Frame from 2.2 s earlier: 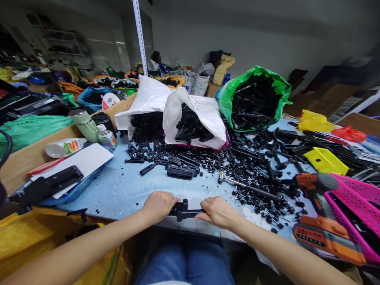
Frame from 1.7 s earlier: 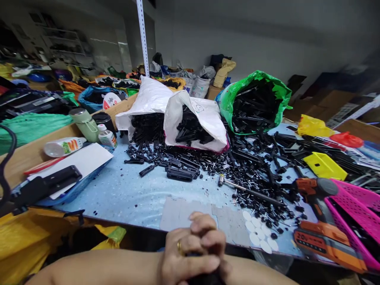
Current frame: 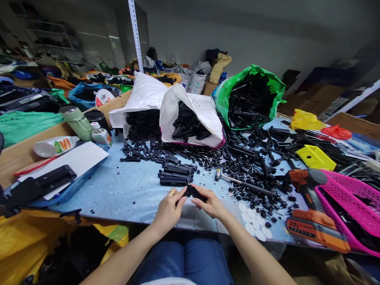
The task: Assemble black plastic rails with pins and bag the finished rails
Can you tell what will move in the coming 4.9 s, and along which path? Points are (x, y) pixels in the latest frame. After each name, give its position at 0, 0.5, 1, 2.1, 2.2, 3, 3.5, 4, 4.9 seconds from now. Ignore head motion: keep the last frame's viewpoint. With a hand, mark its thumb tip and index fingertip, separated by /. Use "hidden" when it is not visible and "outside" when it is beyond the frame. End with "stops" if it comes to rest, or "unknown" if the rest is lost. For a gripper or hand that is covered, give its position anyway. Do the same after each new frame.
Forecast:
black plastic rail: (197, 194) (201, 192) (199, 196) (194, 201) (190, 201) (186, 206) (187, 205) (189, 207) (194, 204)
short black plastic arm: (184, 193) (189, 191) (194, 186) (186, 218) (183, 219) hidden hidden hidden (183, 214)
long black plastic arm: hidden hidden hidden (231, 151) (232, 146) (227, 212) (226, 209) (227, 216) (226, 217)
left hand: (184, 196)/(187, 186) (186, 195)/(191, 185) (190, 192)/(194, 180) (189, 199)/(196, 195) (189, 202)/(194, 196) (203, 223)/(199, 205) (205, 219)/(200, 207) (209, 222)/(205, 203) (184, 184)/(183, 187)
right hand: (193, 199)/(189, 184) (195, 198)/(191, 180) (194, 196)/(192, 179) (229, 155)/(232, 151) (231, 157)/(233, 154) (212, 220)/(216, 217) (214, 216)/(217, 213) (216, 223)/(219, 217) (219, 187)/(216, 186)

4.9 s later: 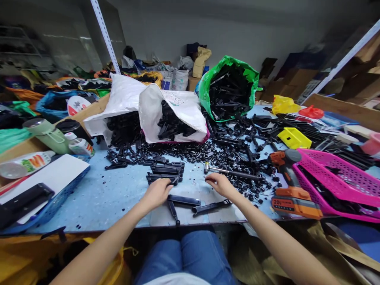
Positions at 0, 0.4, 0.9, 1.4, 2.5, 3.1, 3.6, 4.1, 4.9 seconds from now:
black plastic rail: (183, 200) (183, 200) (183, 201) (185, 201) (185, 204) (178, 197) (178, 197) (180, 196) (188, 240)
small metal hammer: (230, 173) (230, 173) (230, 173) (230, 173) (230, 173) (229, 172) (225, 184) (228, 177) (231, 181)
long black plastic arm: (211, 207) (211, 207) (211, 207) (211, 207) (211, 204) (204, 194) (204, 194) (204, 194) hidden
left hand: (172, 183)/(172, 186) (160, 200)/(157, 204) (162, 201)/(162, 203) (168, 197)/(171, 197) (199, 215)/(195, 201) (192, 205)/(190, 193) (192, 204)/(190, 189) (186, 211)/(186, 194) (164, 241)/(187, 208)
right hand: (207, 181)/(204, 180) (204, 197)/(203, 202) (200, 200)/(200, 204) (201, 198)/(197, 198) (202, 213)/(197, 199) (226, 173)/(226, 172) (223, 190)/(226, 199) (215, 181)/(220, 176) (193, 226)/(177, 211)

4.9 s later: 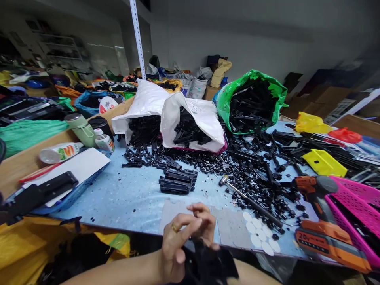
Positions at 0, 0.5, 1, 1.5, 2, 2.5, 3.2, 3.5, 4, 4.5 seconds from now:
black plastic rail: (205, 261) (177, 206) (178, 186) stops
black plastic rail: hidden hidden (186, 142) (206, 207) (198, 211) (201, 215) (200, 212) (193, 212) (183, 212) (183, 214)
short black plastic arm: (132, 165) (132, 165) (132, 165) (144, 175) (179, 202) (185, 203) (194, 200) (183, 207) (181, 226) hidden
left hand: (182, 257)/(205, 223) (190, 215)/(182, 201) (169, 173)/(171, 166) (146, 179)/(146, 177) (179, 203)/(180, 197) (188, 205)/(191, 195) (191, 201)/(196, 190) (185, 208)/(187, 193) (186, 213)/(194, 205) (199, 221)/(201, 213)
right hand: (210, 245)/(193, 224) (194, 163)/(195, 163) (186, 143)/(187, 143) (203, 216)/(199, 203) (198, 216)/(195, 204) (197, 201)/(191, 189) (195, 209)/(196, 188) (217, 184)/(215, 173) (268, 167)/(264, 170) (210, 235)/(214, 230)

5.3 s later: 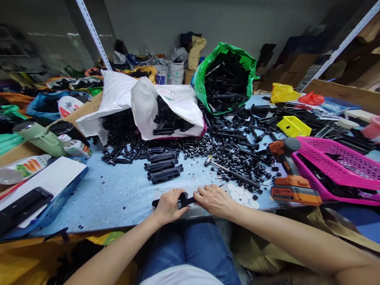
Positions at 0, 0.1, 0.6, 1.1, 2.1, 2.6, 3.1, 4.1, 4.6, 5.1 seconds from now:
black plastic rail: (170, 200) (170, 201) (185, 196) (185, 196) (185, 197) (185, 196) (184, 198) (175, 257) (168, 223) (175, 222)
long black plastic arm: (193, 200) (193, 201) (208, 200) (209, 202) (209, 202) (209, 202) (204, 202) hidden hidden hidden
left hand: (187, 206)/(186, 194) (188, 205)/(185, 194) (191, 165)/(192, 162) (184, 175)/(183, 175) (172, 193)/(170, 190) (172, 193)/(170, 193) (197, 213)/(195, 193) (163, 245)/(173, 260) (167, 224)/(159, 224) (192, 239)/(192, 230)
right hand: (196, 203)/(198, 198) (196, 202)/(197, 197) (206, 204)/(208, 200) (204, 153)/(202, 151) (199, 190)/(198, 188) (203, 192)/(199, 194) (201, 204)/(196, 194) (205, 248)/(205, 254) (191, 225)/(199, 219) (187, 211)/(175, 197)

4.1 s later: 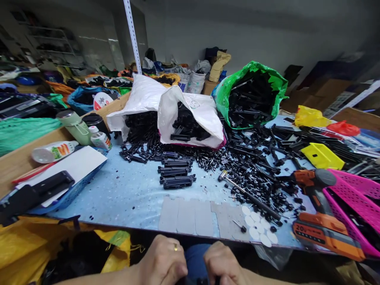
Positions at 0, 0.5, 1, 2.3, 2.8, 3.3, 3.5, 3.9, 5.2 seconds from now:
black plastic rail: (196, 281) (187, 238) (193, 239) (167, 197) (163, 200) stops
black plastic rail: hidden hidden hidden (206, 211) (221, 202) (203, 214) (202, 207) (197, 214) (198, 219)
short black plastic arm: hidden hidden hidden hidden (183, 215) (181, 205) (183, 198) (177, 196) (180, 207)
left hand: (182, 263)/(185, 280) (180, 236)/(168, 233) (203, 259)/(201, 248) (149, 211)/(157, 212) (180, 219)/(181, 212) (178, 212)/(184, 203) (185, 199)/(189, 198) (178, 194)/(181, 188) (182, 208)/(184, 197)
right hand: (227, 278)/(220, 284) (207, 244)/(212, 239) (203, 227)/(190, 208) (216, 212)/(212, 207) (221, 205)/(218, 194) (206, 222)/(202, 205) (200, 193)/(193, 183) (190, 221)/(183, 206) unknown

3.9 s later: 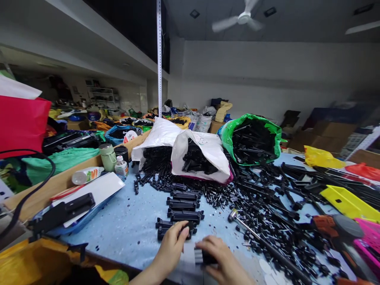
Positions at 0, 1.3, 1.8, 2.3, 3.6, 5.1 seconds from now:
black plastic rail: (207, 256) (208, 262) (212, 263) (208, 239) (220, 259) (204, 255)
short black plastic arm: (187, 230) (189, 244) (196, 245) (198, 239) (184, 247) (195, 236)
left hand: (188, 226)/(191, 221) (191, 245)/(193, 234) (198, 244)/(201, 232) (198, 245)/(201, 232) (185, 244)/(186, 238) (197, 234)/(203, 227)

